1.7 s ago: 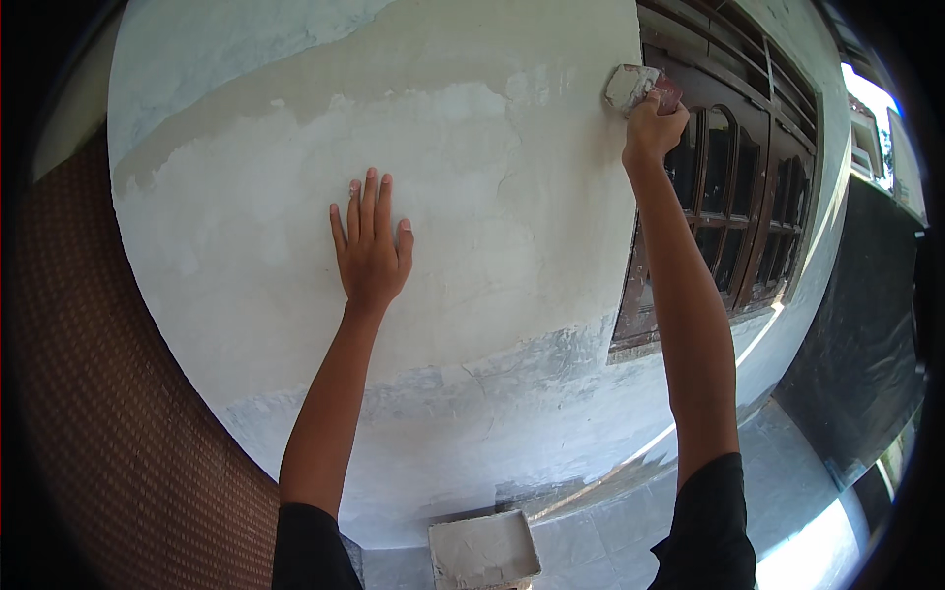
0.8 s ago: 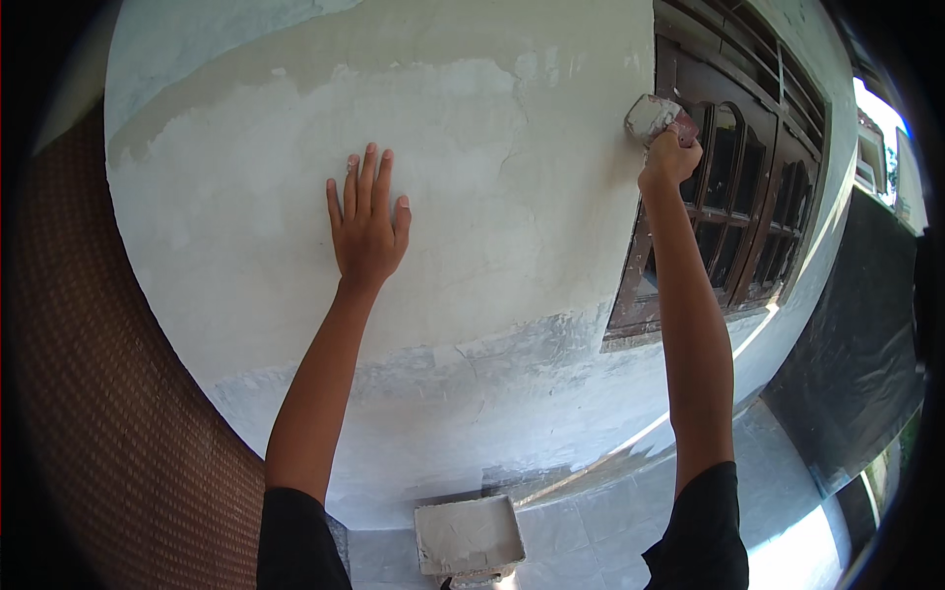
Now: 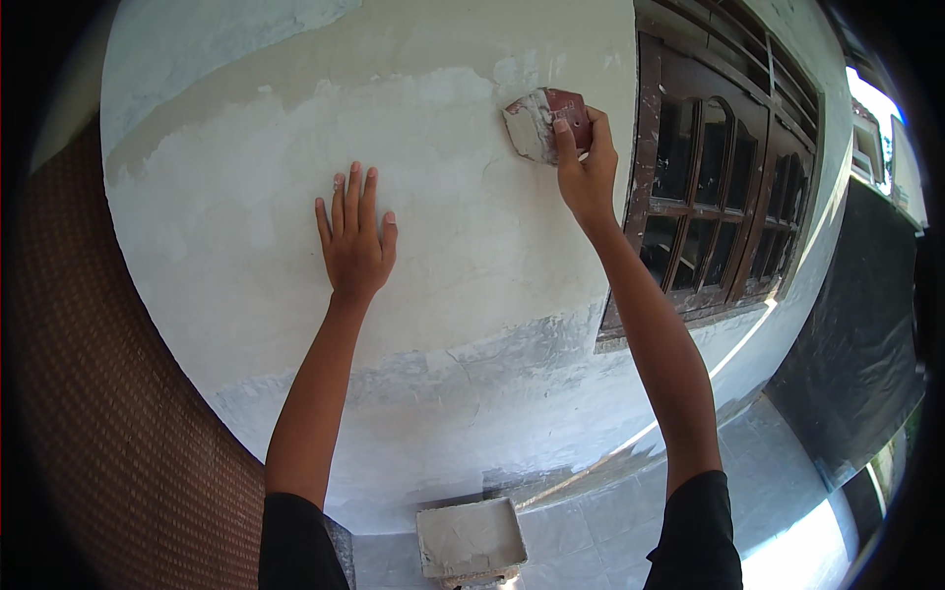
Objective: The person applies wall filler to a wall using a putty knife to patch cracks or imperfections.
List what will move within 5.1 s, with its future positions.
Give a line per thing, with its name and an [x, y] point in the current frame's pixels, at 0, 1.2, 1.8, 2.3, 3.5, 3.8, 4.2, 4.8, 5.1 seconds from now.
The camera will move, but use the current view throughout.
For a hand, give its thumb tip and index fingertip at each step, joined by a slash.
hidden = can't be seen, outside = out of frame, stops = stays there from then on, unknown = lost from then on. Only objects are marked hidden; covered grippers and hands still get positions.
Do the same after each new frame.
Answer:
red filler-coated putty knife: [546, 125] [642, 189] [554, 291] [487, 453] [461, 558] [453, 563] [454, 567] [460, 561] [476, 556]
right hand: [560, 122]/[571, 110] [652, 189]/[653, 191] [572, 286]/[565, 283] [500, 444]/[493, 444] [469, 557]/[464, 554] [461, 562]/[455, 560] [460, 565]/[455, 562] [467, 557]/[459, 554] [478, 551]/[475, 547]

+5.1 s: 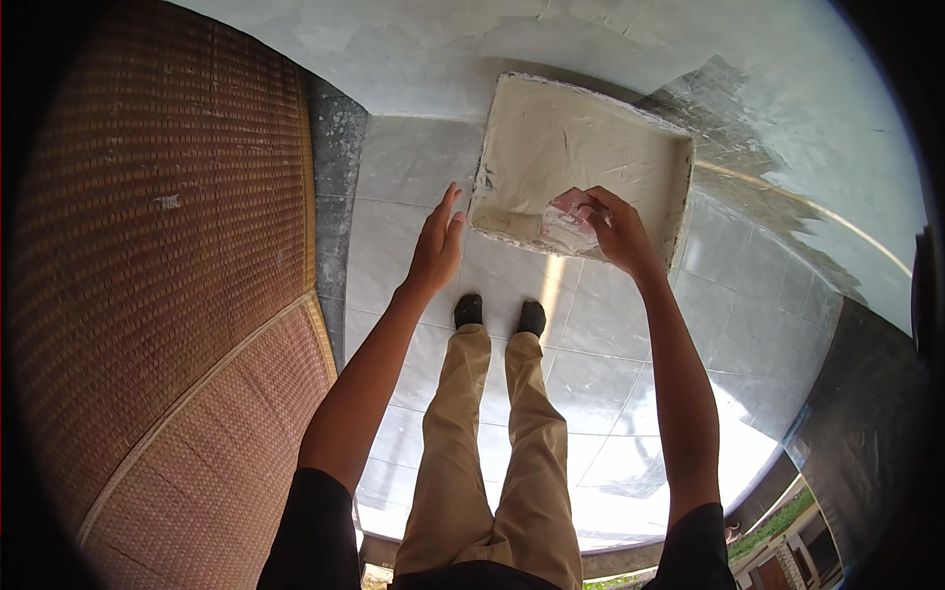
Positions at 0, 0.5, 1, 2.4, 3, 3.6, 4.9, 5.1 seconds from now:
red filler-coated putty knife: [573, 218] [687, 168] hidden hidden hidden hidden hidden hidden
left hand: [460, 215]/[453, 183] [462, 55]/[466, 13] unknown
right hand: [583, 212]/[579, 199] [711, 179]/[706, 150] unknown

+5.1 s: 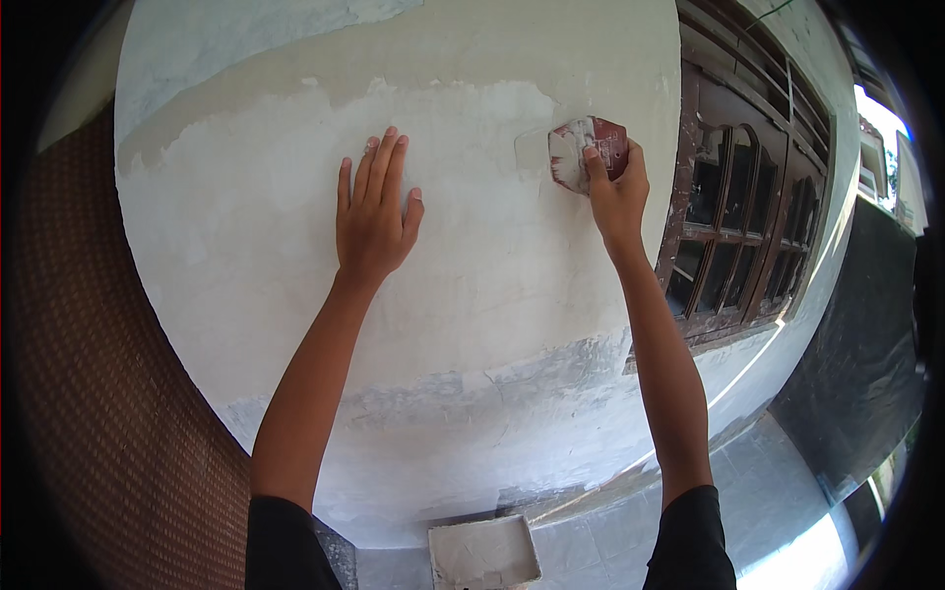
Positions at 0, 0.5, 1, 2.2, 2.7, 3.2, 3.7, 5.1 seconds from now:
red filler-coated putty knife: [588, 155] [623, 147] [577, 143] [615, 176] [579, 185] [625, 159] [655, 152] [566, 141]
right hand: [596, 148]/[614, 141] [617, 140]/[632, 139] [583, 143]/[606, 131] [616, 172]/[630, 168] [594, 180]/[610, 171] [627, 152]/[640, 152] [655, 142]/[662, 144] [587, 131]/[603, 116]

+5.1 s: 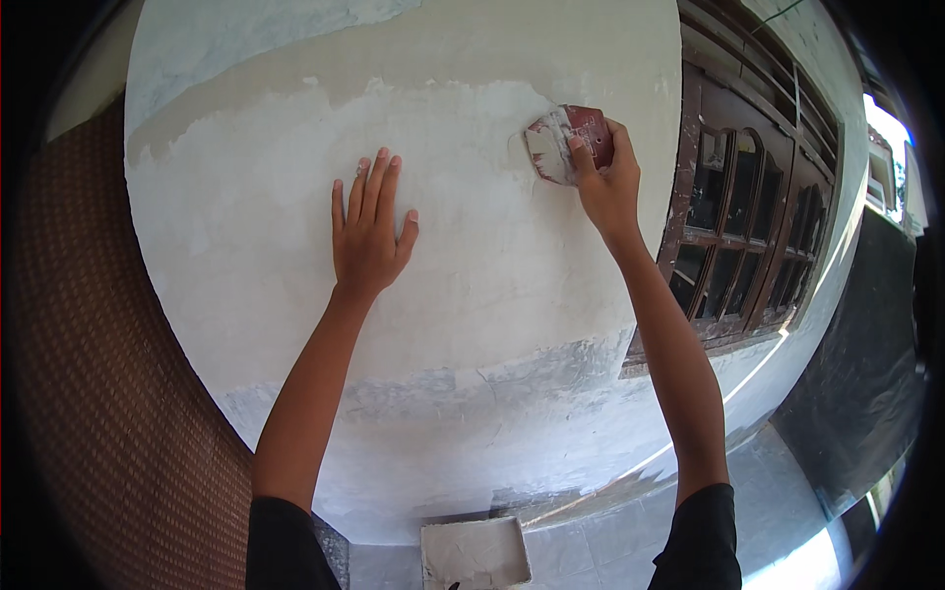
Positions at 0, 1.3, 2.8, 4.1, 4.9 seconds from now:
red filler-coated putty knife: [569, 145] [656, 174] [659, 173] [565, 153] [606, 142]
right hand: [589, 134]/[607, 120] [660, 165]/[672, 166] [655, 164]/[665, 167] [580, 150]/[595, 139] [613, 144]/[630, 134]

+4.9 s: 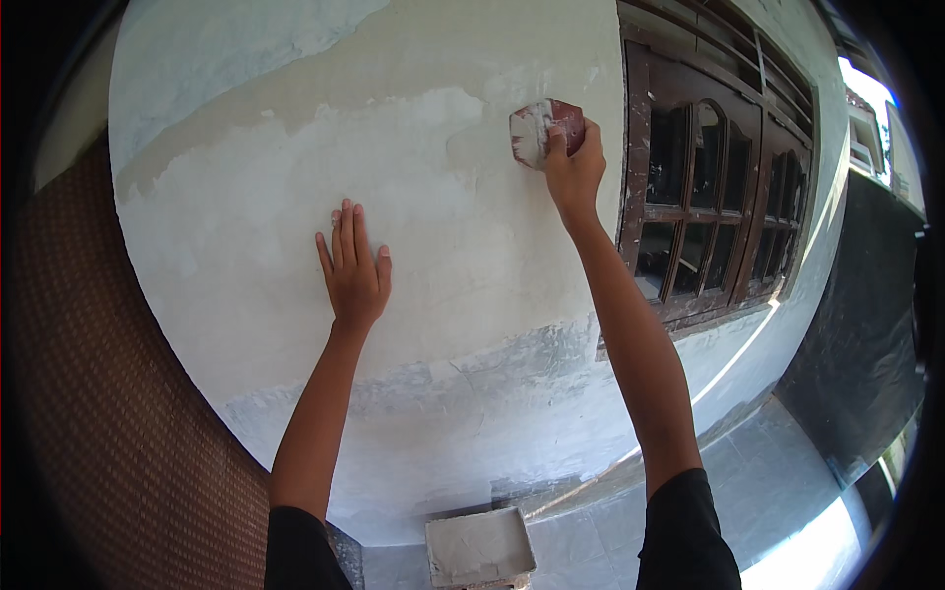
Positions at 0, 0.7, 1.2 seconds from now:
red filler-coated putty knife: [546, 133] [589, 153] [502, 132]
right hand: [553, 134]/[570, 122] [594, 149]/[609, 146] [514, 134]/[531, 112]

